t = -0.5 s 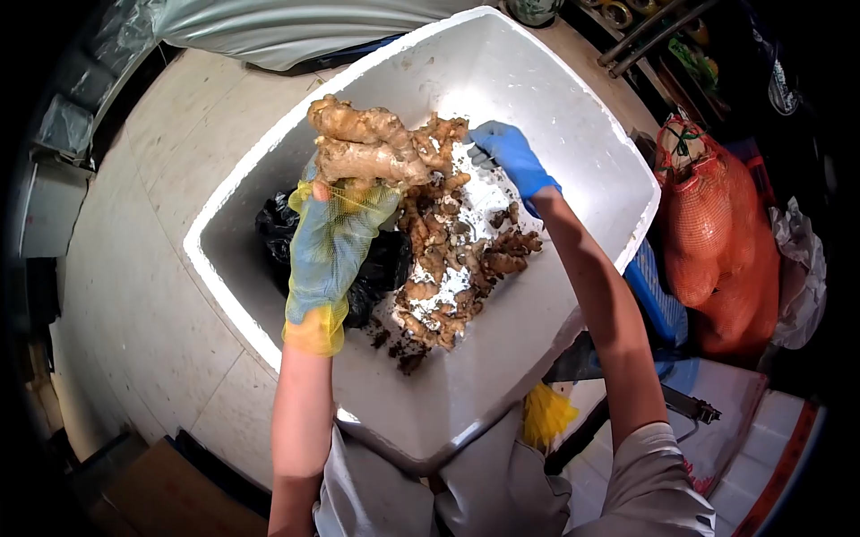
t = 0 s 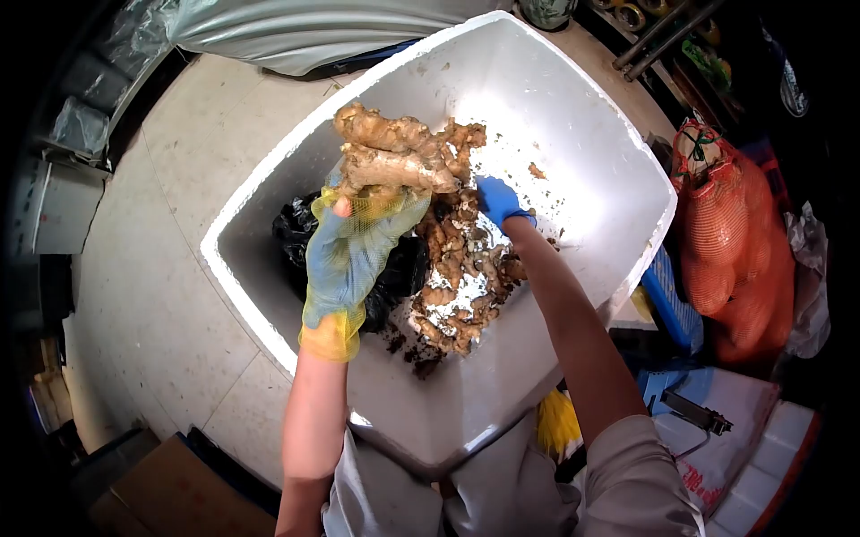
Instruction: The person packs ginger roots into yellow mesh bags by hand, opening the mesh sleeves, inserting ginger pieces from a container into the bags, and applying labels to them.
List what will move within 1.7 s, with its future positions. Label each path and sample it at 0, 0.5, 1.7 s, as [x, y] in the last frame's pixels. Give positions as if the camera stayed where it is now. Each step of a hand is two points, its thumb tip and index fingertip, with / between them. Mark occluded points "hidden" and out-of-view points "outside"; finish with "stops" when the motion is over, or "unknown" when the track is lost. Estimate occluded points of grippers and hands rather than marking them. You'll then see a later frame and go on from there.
bunch of ginger roots: [392, 150] [409, 162] [568, 336]
elongated ginger piece: hidden [491, 131] [626, 310]
yellow mesh bag: [347, 268] [340, 273] [414, 361]
left hand: [336, 197]/[372, 160] [358, 215]/[385, 168] [525, 388]/[557, 282]
right hand: [482, 197]/[478, 184] [518, 113]/[507, 104] [497, 194]/[448, 218]

